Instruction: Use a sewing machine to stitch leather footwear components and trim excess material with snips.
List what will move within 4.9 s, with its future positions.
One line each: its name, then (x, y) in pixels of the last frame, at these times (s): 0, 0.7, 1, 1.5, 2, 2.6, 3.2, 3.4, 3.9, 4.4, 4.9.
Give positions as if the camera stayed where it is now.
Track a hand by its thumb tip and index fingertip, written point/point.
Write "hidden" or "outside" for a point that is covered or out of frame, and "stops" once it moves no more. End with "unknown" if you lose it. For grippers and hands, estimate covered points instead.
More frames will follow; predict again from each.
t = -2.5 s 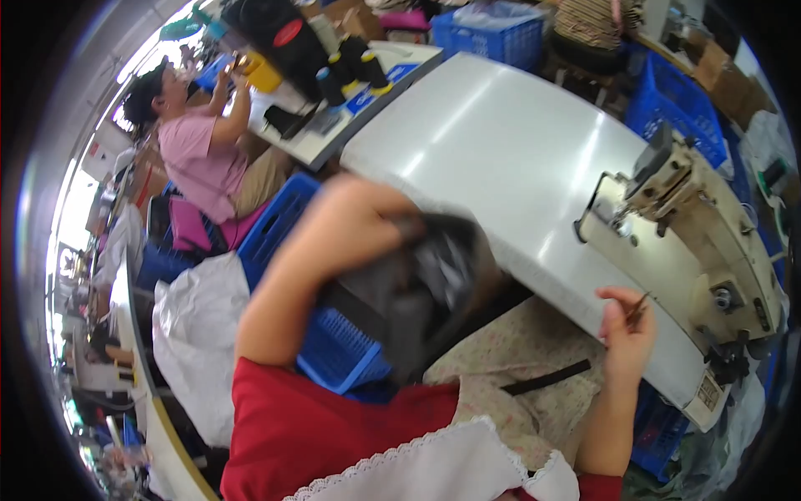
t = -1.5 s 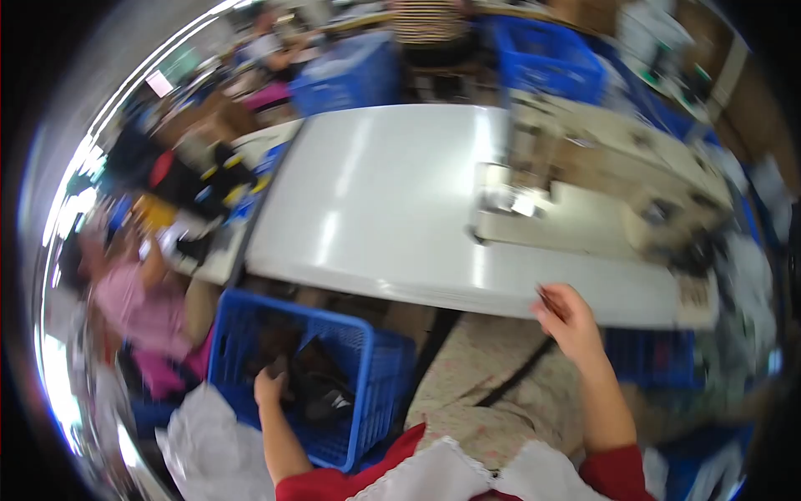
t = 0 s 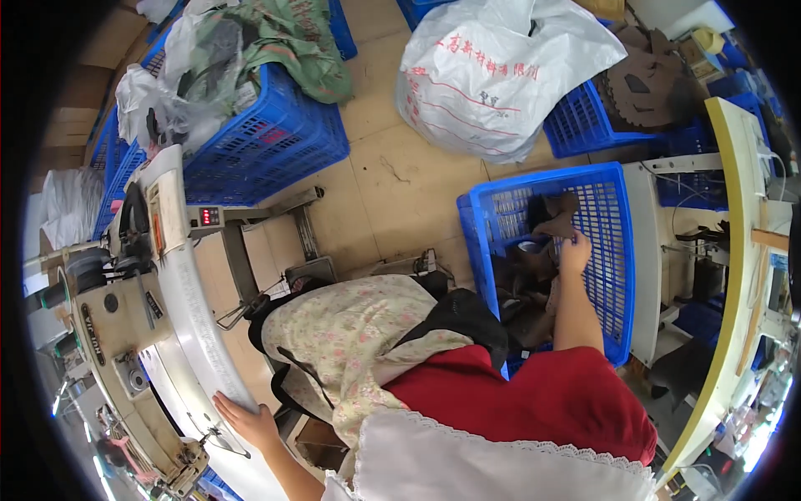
brown leather shoe upper with eyelets: hidden (507, 290) (494, 275) (480, 242) (448, 176) (259, 400) (261, 419) (260, 420) (289, 408) (289, 416) (279, 440)
left hand: (254, 409)/(216, 392) (241, 422)/(205, 403) (242, 432)/(205, 420) (266, 402)/(228, 391) (263, 378)/(224, 379) (269, 436)/(266, 408) (265, 436)/(268, 422) (264, 438)/(269, 422) (262, 419)/(270, 410) (262, 419)/(265, 404) (254, 438)/(245, 405)
right hand: (568, 241)/(574, 233) (504, 276)/(504, 274) (506, 307)/(511, 309) (572, 161)/(577, 161) (448, 122)/(485, 133) (228, 329)/(239, 351) (258, 394)/(250, 390) (265, 401)/(245, 392) (234, 370)/(200, 344) (266, 387)/(261, 379) (253, 413)/(258, 409)

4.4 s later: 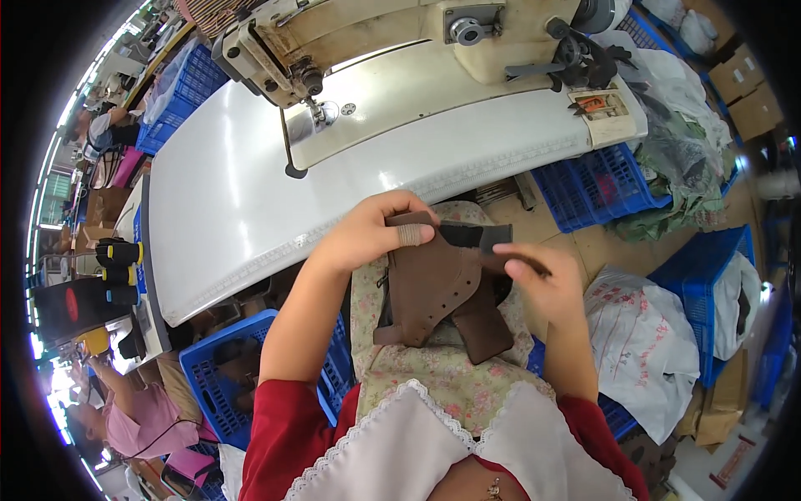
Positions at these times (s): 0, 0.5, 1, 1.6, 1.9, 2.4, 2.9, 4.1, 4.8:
brown leather shoe upper with eyelets: (444, 282) (433, 285) (465, 295) (458, 303) (439, 314) (406, 255) (410, 250) (417, 253) (352, 240)
black curved strip: hidden hidden hidden hidden hidden hidden (599, 77) (657, 137) (507, 168)
left hand: (434, 241)/(429, 229) (428, 244)/(434, 206) (515, 243)/(507, 213) (510, 258)/(500, 238) (493, 272)/(486, 249) (434, 229)/(433, 206) (427, 222)/(421, 206) (433, 212)/(424, 194) (371, 193)/(355, 171)
right hand: (502, 266)/(497, 250) (522, 284)/(493, 267) (477, 277)/(462, 269) (467, 311)/(452, 312) (427, 307)/(415, 309) (523, 204)/(508, 210) (603, 62)/(611, 67) (659, 156)/(656, 143) (519, 174)/(505, 155)

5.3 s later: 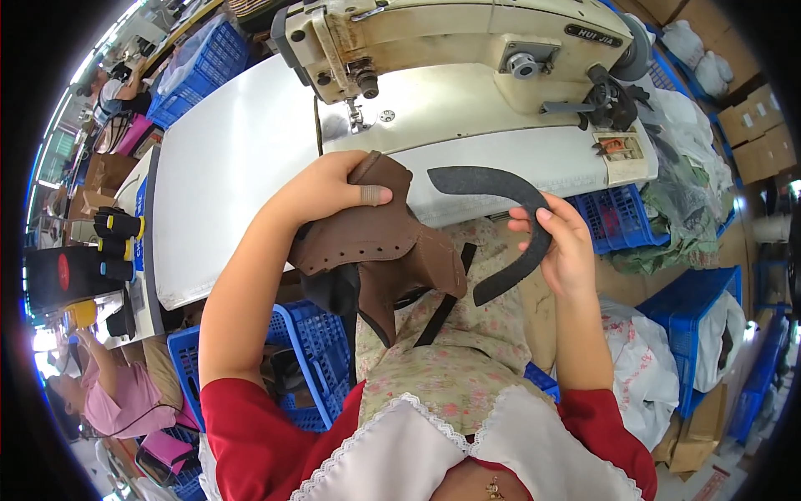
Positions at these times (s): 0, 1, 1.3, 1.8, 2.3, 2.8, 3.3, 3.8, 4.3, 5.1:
brown leather shoe upper with eyelets: (376, 244) (374, 246) (376, 250) (344, 223) (339, 219) (344, 216) (341, 221) (336, 229) (290, 284) (295, 291)
black curved strip: (538, 210) (489, 229) (485, 240) (410, 192) (399, 183) (403, 201) (403, 203) (432, 201) (432, 160) (395, 199)
left hand: (389, 199)/(378, 176) (390, 198)/(380, 179) (386, 194)/(379, 177) (360, 165)/(358, 161) (350, 179)/(371, 155) (350, 186)/(360, 156) (353, 185)/(370, 152) (343, 199)/(358, 171) (289, 258)/(301, 227) (292, 268)/(305, 232)
right hand: (542, 210)/(527, 192) (494, 286)/(475, 280) (461, 268)/(459, 246) (411, 222)/(401, 199) (408, 218)/(402, 195) (398, 210)/(408, 195) (380, 194)/(392, 170) (413, 170)/(421, 148) (399, 129)/(404, 117) (361, 156)/(367, 131)

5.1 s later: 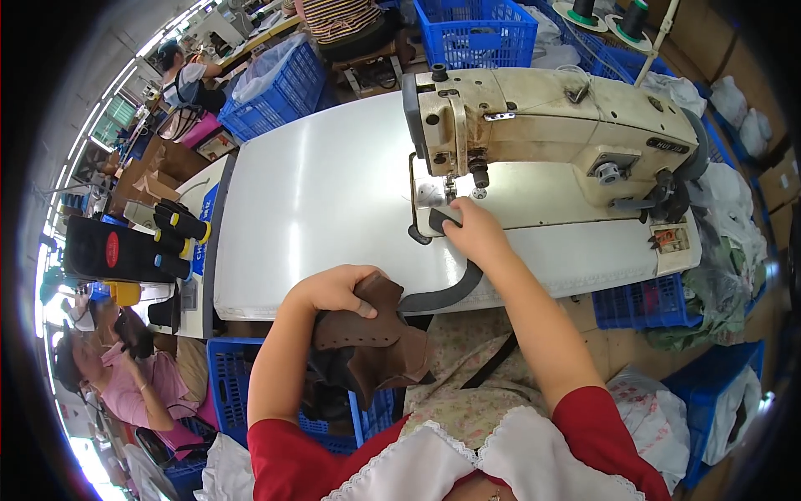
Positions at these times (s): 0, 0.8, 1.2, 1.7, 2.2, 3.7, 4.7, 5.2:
brown leather shoe upper with eyelets: (369, 338) (371, 341) (395, 289) (412, 273) (414, 272) (410, 270) (414, 266) (420, 257)
black curved strip: (473, 269) (451, 269) (561, 287) (476, 306) (489, 303) (495, 302) (498, 294) (510, 269)
left hand: (371, 318)/(387, 286) (372, 318)/(383, 288) (407, 253)/(409, 230) (428, 237)/(426, 217) (429, 235)/(423, 213) (419, 238)/(432, 221) (431, 224)/(420, 217) (437, 214)/(421, 212)
right hand: (448, 225)/(455, 201) (422, 230)/(422, 227) (517, 236)/(512, 229) (463, 258)/(466, 245) (477, 249)/(481, 235) (478, 250)/(478, 241) (480, 240)/(479, 228) (475, 216)/(479, 213)

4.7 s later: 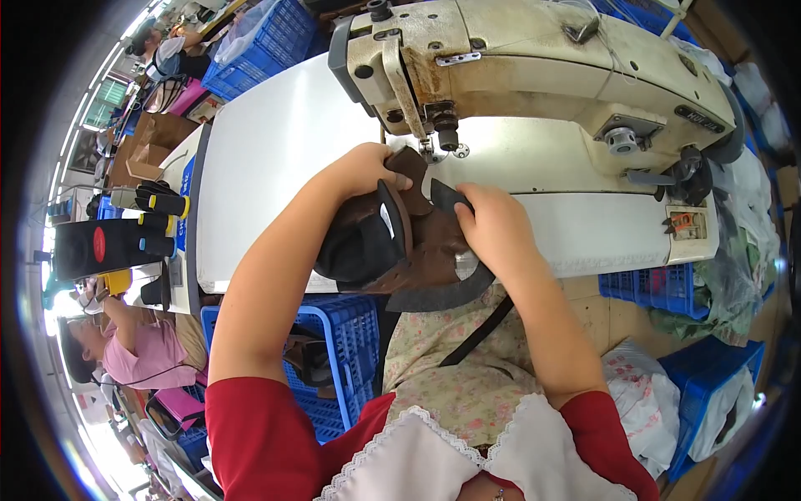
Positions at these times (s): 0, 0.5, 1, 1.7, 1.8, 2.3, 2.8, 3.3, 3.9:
brown leather shoe upper with eyelets: (390, 232) (399, 221) (402, 222) (406, 221) (406, 221) (410, 222) stops
black curved strip: (482, 269) (498, 241) (499, 231) (500, 239) (500, 230) (499, 237) (498, 246) (490, 238) (495, 238)
left hand: (409, 185)/(399, 175) (418, 173)/(402, 169) (419, 168)/(407, 163) (420, 152)/(391, 163) stops
right hand: (463, 206)/(463, 192) (459, 178)/(465, 173) (455, 168)/(464, 163) (457, 175)/(466, 171) (457, 169)/(462, 166) (448, 167)/(458, 160) (446, 167)/(455, 159) (449, 167)/(456, 155) (448, 172)/(456, 162)

